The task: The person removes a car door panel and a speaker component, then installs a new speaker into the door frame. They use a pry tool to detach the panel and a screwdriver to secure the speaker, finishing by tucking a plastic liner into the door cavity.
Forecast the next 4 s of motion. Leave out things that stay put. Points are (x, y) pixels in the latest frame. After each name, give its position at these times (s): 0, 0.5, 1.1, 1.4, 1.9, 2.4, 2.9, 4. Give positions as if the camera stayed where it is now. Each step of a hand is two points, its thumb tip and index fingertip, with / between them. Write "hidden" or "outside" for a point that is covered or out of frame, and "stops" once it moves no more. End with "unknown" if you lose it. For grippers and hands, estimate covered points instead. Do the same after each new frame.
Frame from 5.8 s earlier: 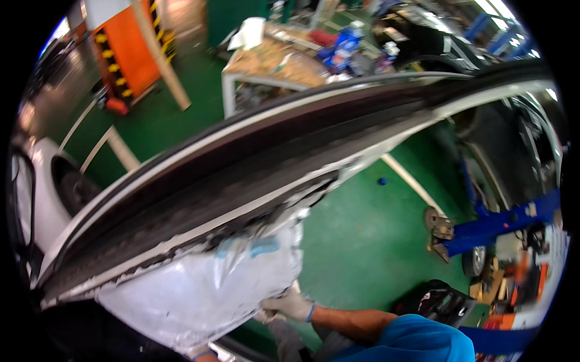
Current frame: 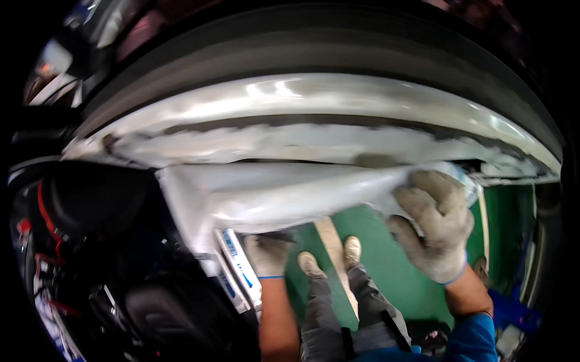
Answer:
white translucent plastic liner: (290, 197) (311, 215) (327, 217) stops
left hand: (255, 228)/(268, 216) (242, 230)/(257, 216) (234, 225)/(248, 211) (235, 226)/(249, 212) (236, 224)/(250, 211) (236, 222)/(251, 208) (235, 223)/(250, 209) (244, 227)/(260, 212)
right hand: (407, 218)/(408, 189) (421, 223)/(432, 200) (413, 244)/(413, 218) (410, 247)/(412, 220) (415, 245)/(413, 221) (407, 250)/(410, 221) (402, 251)/(407, 222) (409, 247)/(410, 221)

